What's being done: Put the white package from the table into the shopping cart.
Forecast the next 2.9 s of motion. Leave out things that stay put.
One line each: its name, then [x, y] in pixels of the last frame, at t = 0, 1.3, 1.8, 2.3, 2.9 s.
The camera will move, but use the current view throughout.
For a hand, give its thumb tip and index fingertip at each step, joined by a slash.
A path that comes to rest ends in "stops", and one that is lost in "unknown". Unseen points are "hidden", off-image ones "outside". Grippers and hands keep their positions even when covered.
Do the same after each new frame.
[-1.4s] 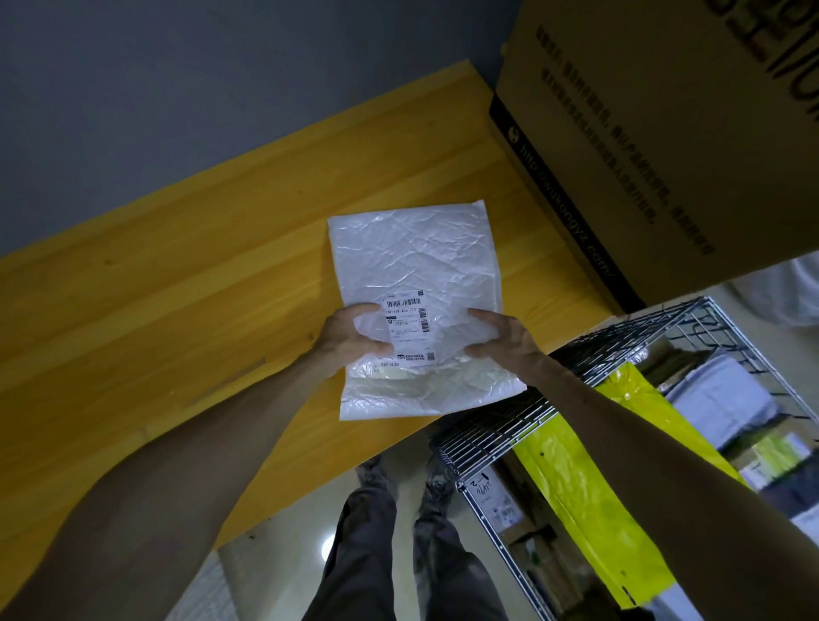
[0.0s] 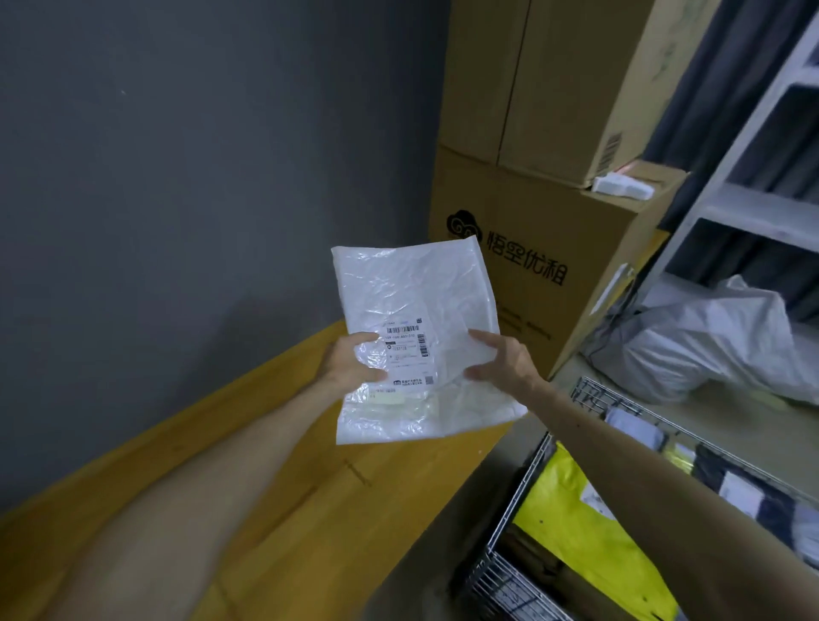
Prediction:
white padded mailer package: [420, 341] outside outside outside outside
left hand: [386, 381]/[376, 340] outside outside outside outside/[759, 595]
right hand: [467, 373]/[474, 333] outside outside outside outside

